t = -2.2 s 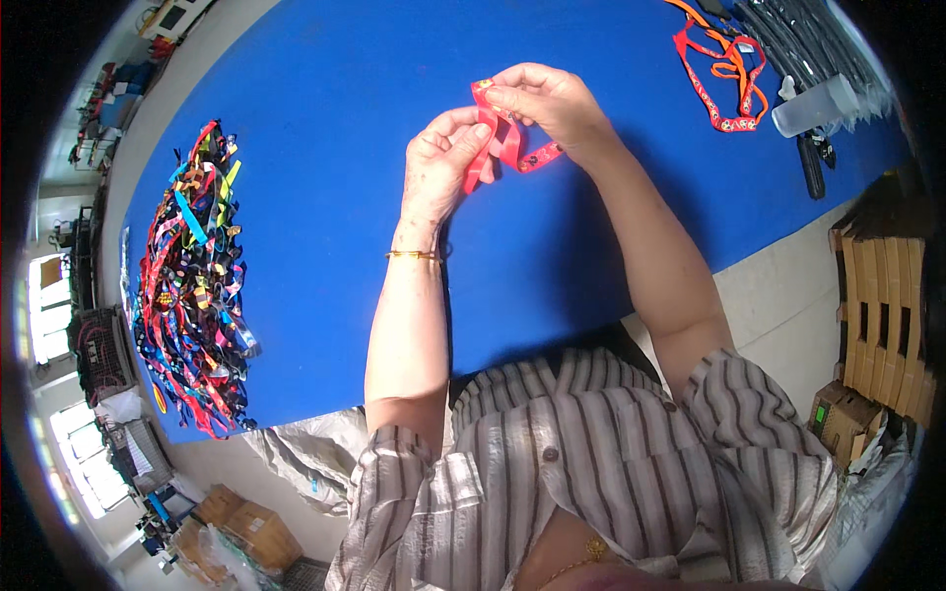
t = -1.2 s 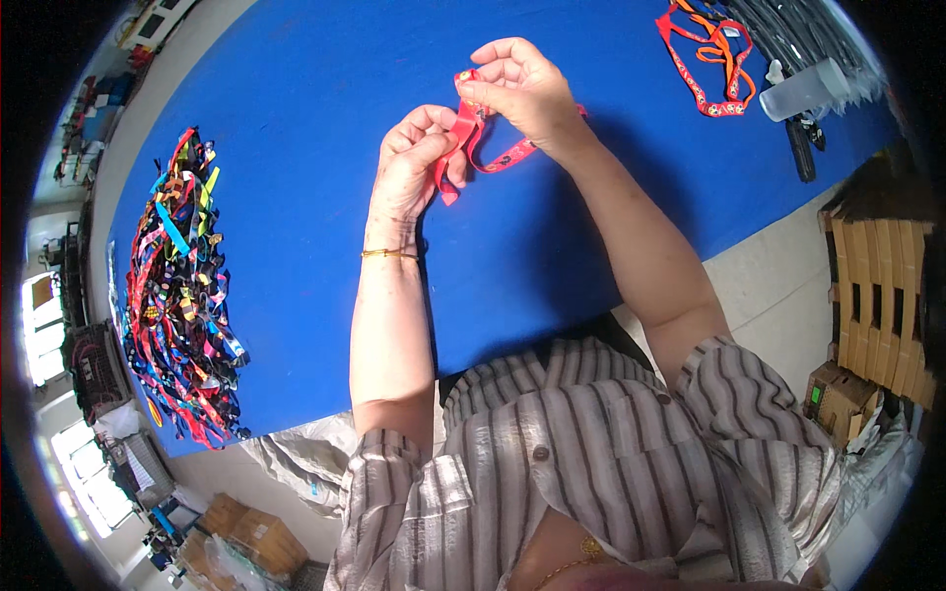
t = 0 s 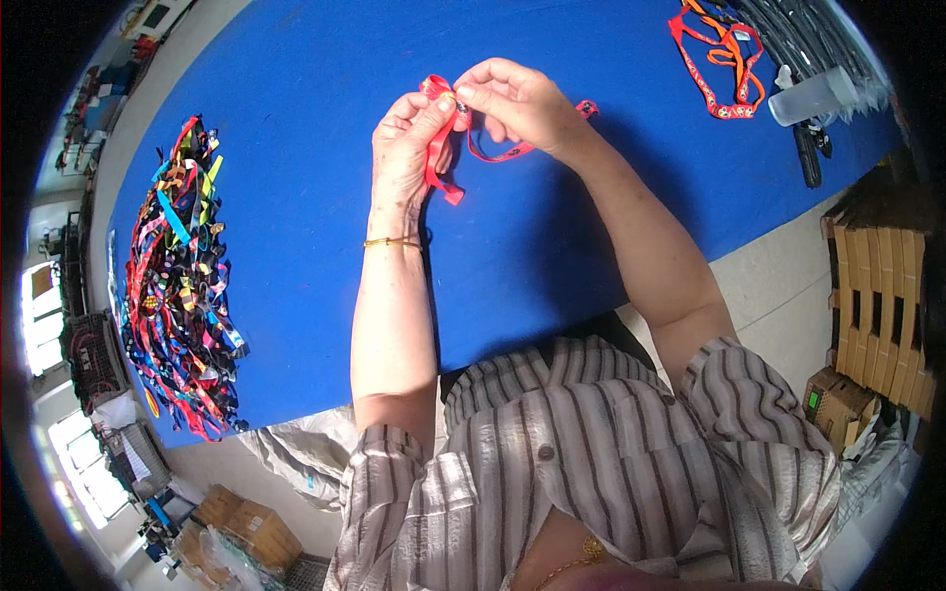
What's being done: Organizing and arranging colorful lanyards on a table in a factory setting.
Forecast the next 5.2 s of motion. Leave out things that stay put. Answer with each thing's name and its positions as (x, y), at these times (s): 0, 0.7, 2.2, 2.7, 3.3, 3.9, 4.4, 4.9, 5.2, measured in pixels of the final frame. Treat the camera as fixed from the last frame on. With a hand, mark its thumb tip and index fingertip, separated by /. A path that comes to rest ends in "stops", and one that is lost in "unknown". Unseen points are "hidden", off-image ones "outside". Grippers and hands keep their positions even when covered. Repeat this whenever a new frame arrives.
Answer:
left hand: (443, 95)/(443, 94) (412, 91)/(417, 96) (409, 104)/(416, 109) (422, 105)/(425, 107) (436, 110)/(442, 111) (427, 106)/(429, 110) (426, 106)/(430, 111) (430, 104)/(431, 107) (432, 98)/(433, 101)
right hand: (462, 93)/(456, 94) (462, 120)/(466, 122) (484, 96)/(488, 121) (474, 112)/(477, 136) (476, 113)/(452, 113) (476, 93)/(453, 101) (477, 98)/(475, 103) stops

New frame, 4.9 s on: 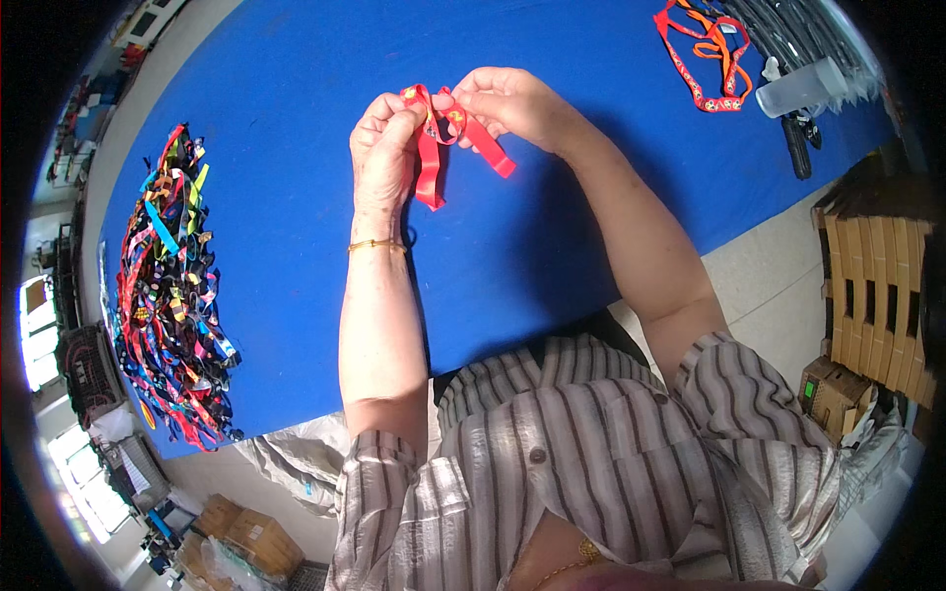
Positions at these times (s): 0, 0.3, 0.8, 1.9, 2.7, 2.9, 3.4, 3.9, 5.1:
red patterned ribbon: (445, 131) (442, 122) (435, 97) (446, 102) (440, 118) (440, 115) (444, 121) (455, 121) (450, 116)
left hand: (412, 106)/(413, 109) (413, 100)/(414, 103) (383, 88)/(391, 89) (390, 99)/(403, 83) (405, 97)/(402, 98) (399, 99)/(402, 96) (421, 102)/(435, 91) (439, 100)/(439, 98) (431, 105)/(431, 110)
right hand: (458, 100)/(453, 107) (453, 102)/(451, 107) (468, 75)/(465, 78) (467, 75)/(461, 77) (460, 77)/(452, 78) (460, 82)/(451, 82) (453, 99)/(446, 99) (454, 90)/(451, 98) (456, 112)/(459, 102)

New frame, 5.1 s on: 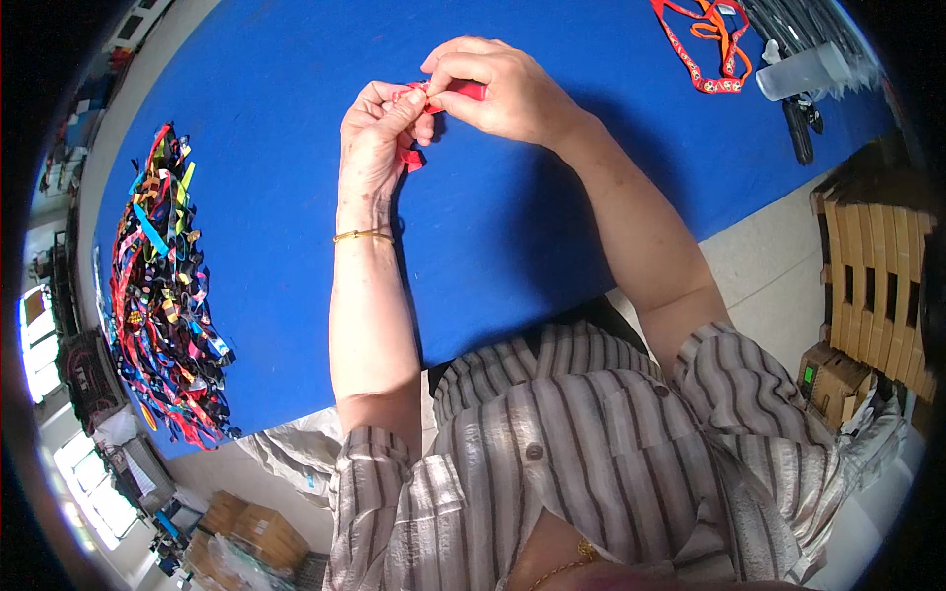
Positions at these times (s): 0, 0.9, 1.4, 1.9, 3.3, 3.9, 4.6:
red patterned ribbon: (435, 100) (429, 89) (455, 90) (457, 100) (438, 76) (435, 82) (433, 97)
left hand: (415, 89)/(415, 95) (437, 97)/(419, 102) (436, 94)/(425, 96) (445, 101)/(439, 105) (420, 92)/(431, 81) (395, 88)/(395, 69) (420, 90)/(432, 87)
right hand: (441, 95)/(444, 86) (439, 99)/(441, 81) (445, 66)/(448, 82) (452, 81)/(458, 98) (455, 47)/(461, 50) (449, 53)/(452, 56) (445, 72)/(436, 76)

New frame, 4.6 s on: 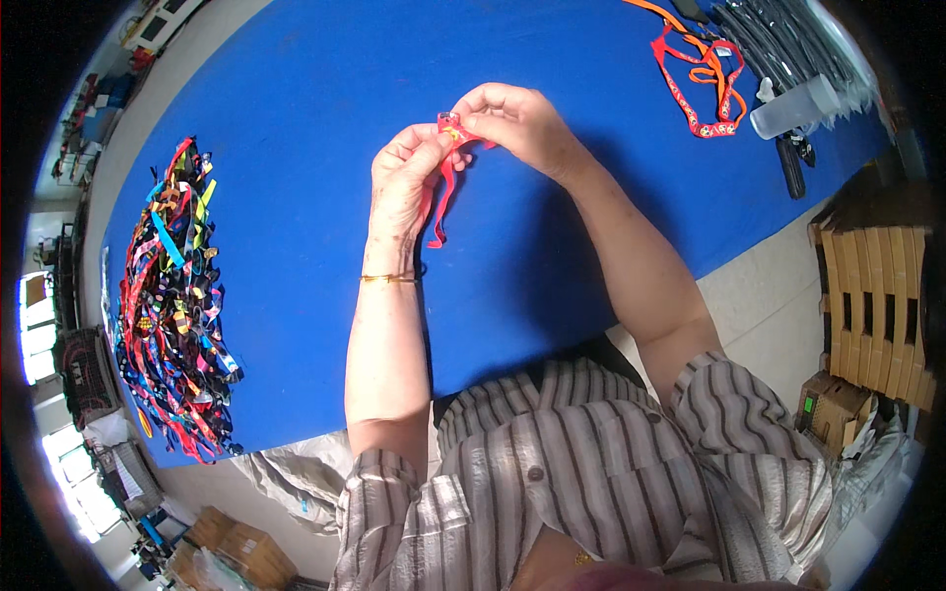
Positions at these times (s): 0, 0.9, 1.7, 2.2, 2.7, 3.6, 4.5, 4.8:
red patterned ribbon: (452, 142) (463, 153) (461, 151) (470, 141) (450, 123) (447, 136) stops
left hand: (441, 134)/(452, 132) (453, 143)/(461, 145) (448, 142)/(447, 140) (446, 128)/(454, 133) (415, 124)/(421, 120) (447, 130)/(453, 129) (425, 123)/(446, 127) (440, 131)/(442, 126)
right hand: (465, 118)/(456, 121) (471, 124)/(470, 121) (470, 141)/(478, 138) (467, 124)/(471, 127) (464, 107)/(469, 119) (454, 115)/(456, 123) stops

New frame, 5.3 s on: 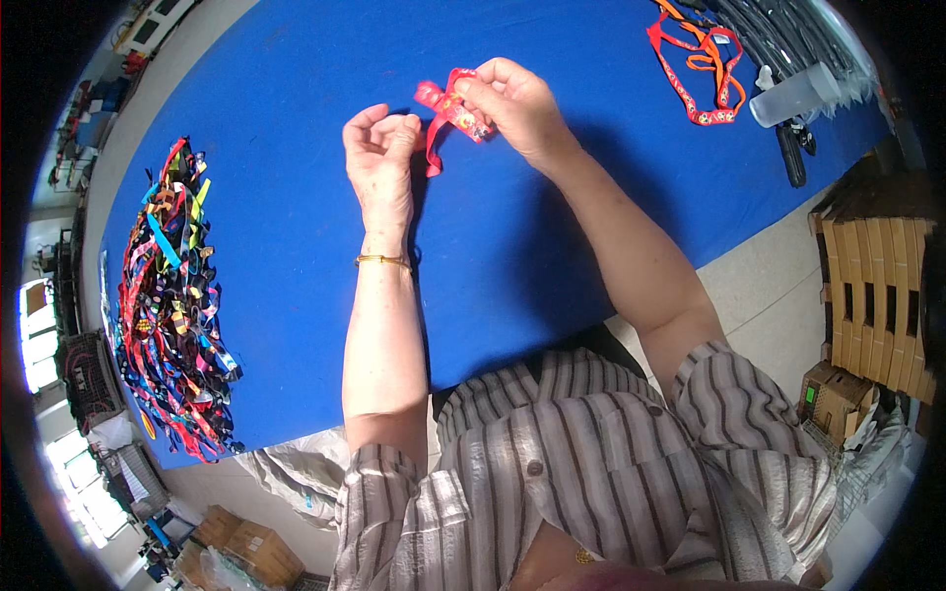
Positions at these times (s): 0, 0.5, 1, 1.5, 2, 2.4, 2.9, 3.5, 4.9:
red patterned ribbon: (451, 109) (426, 112) (456, 130) (467, 132) (448, 122) (456, 115) (450, 118) (446, 122) (431, 124)
left hand: (407, 111)/(391, 102) (435, 118)/(441, 109) (438, 125)/(453, 136) (466, 135)/(472, 143) (431, 120)/(442, 126) (437, 115)/(458, 124) (416, 114)/(439, 108) (424, 120)/(433, 119) (380, 115)/(418, 127)
right hand: (461, 86)/(465, 94) (447, 98)/(437, 101) (455, 97)/(450, 101) (451, 106)/(451, 108) (474, 102)/(449, 76) (474, 86)/(454, 78) (472, 87)/(454, 76) (465, 98)/(457, 98) (457, 90)/(439, 111)

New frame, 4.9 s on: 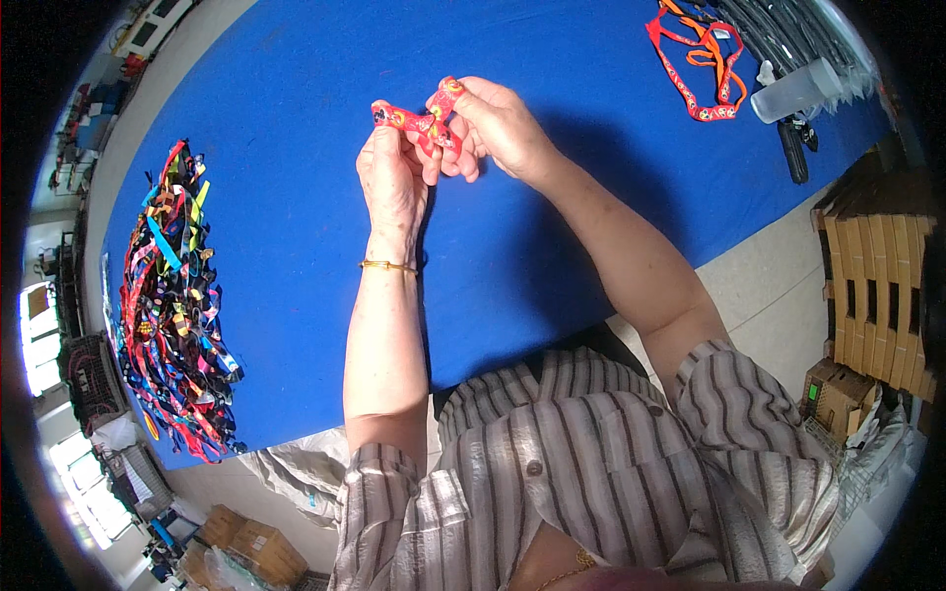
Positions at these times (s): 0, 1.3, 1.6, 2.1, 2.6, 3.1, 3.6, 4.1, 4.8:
red patterned ribbon: (429, 123) (433, 119) (415, 117) (441, 131) (444, 136) (431, 137) (424, 138) (438, 134) (430, 132)
left hand: (377, 115)/(416, 126) (424, 119)/(433, 124) (409, 112)/(412, 129) (431, 120)/(427, 147) (434, 128)/(411, 148) (426, 137)/(410, 150) (391, 131)/(390, 124) (431, 167)/(439, 128) (485, 171)/(438, 130)
right hand: (454, 88)/(436, 110) (447, 90)/(443, 119) (446, 121)/(453, 126) (487, 127)/(504, 129) (476, 103)/(490, 104) (454, 130)/(442, 128) (453, 134)/(441, 132) (462, 97)/(464, 97) (461, 108)/(468, 100)

